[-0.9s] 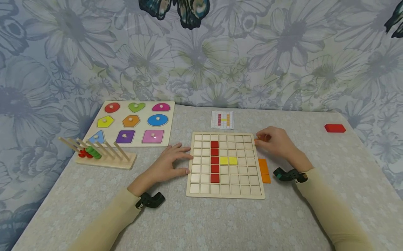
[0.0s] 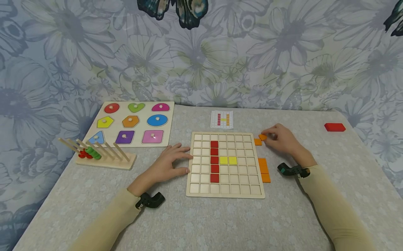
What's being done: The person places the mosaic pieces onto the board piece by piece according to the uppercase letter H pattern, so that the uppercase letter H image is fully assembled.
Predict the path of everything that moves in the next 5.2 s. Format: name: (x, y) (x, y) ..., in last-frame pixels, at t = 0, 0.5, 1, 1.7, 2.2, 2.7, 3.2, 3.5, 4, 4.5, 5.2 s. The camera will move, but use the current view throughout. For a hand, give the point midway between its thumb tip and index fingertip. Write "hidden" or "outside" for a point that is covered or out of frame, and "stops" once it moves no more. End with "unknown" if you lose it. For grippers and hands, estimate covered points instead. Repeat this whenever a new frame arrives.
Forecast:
orange square tile: (263, 137) (265, 136) (266, 135) (258, 136) (248, 139) (242, 140) (240, 142) stops
right hand: (259, 137) (261, 137) (262, 136) (254, 137) (243, 140) (237, 142) (236, 144) (236, 144) (236, 144) (236, 144) (238, 140)

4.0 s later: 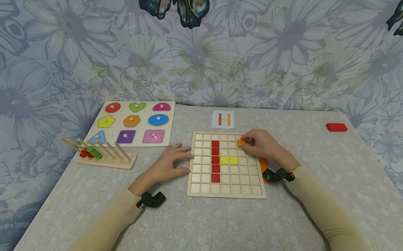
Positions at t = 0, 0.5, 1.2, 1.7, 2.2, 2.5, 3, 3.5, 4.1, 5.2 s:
right hand: (237, 144) (237, 144) (239, 140) (250, 135) (253, 139) (254, 141) (255, 141) (256, 139) (258, 138) (248, 142)

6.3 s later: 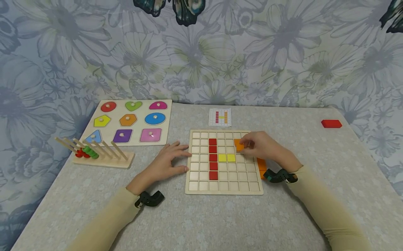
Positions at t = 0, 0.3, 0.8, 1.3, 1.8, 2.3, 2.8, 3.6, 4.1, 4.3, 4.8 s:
right hand: (235, 149) (235, 150) (235, 150) (234, 150) (235, 150) (242, 142) (256, 147) (255, 154) stops

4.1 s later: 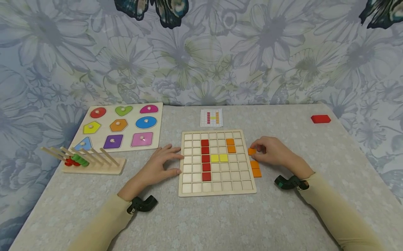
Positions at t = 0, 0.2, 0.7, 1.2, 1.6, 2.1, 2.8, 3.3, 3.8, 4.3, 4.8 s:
orange square tile: (252, 151) (252, 151) (252, 152) (253, 151) (252, 150) (245, 149) (235, 151) (233, 152) (233, 153) (232, 157) (233, 158)
right hand: (247, 153) (247, 153) (248, 153) (249, 152) (249, 151) (241, 150) (230, 153) (228, 154) (228, 155) stops

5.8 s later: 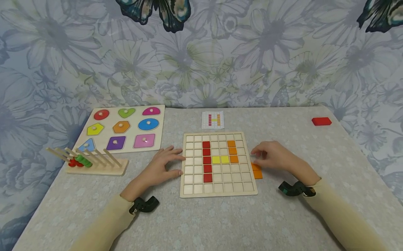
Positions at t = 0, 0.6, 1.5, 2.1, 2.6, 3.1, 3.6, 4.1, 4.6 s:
orange square tile: (256, 167) (255, 165) (255, 162) (255, 162) (255, 162) (258, 159) (260, 154) (260, 141) (246, 143)
right hand: (247, 159) (249, 164) (249, 162) (249, 163) (252, 163) (255, 159) (259, 155) (258, 142) (244, 145)

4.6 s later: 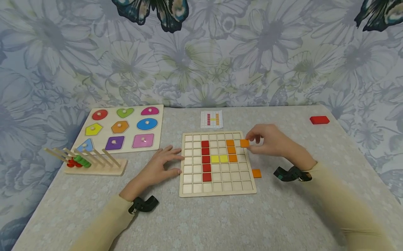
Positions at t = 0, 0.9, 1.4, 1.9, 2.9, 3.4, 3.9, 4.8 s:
orange square tile: (244, 143) (237, 158) (237, 160) (237, 161) (235, 164) stops
right hand: (243, 145) (235, 159) (235, 162) (234, 162) (232, 166) (231, 167) (236, 163) (250, 172)

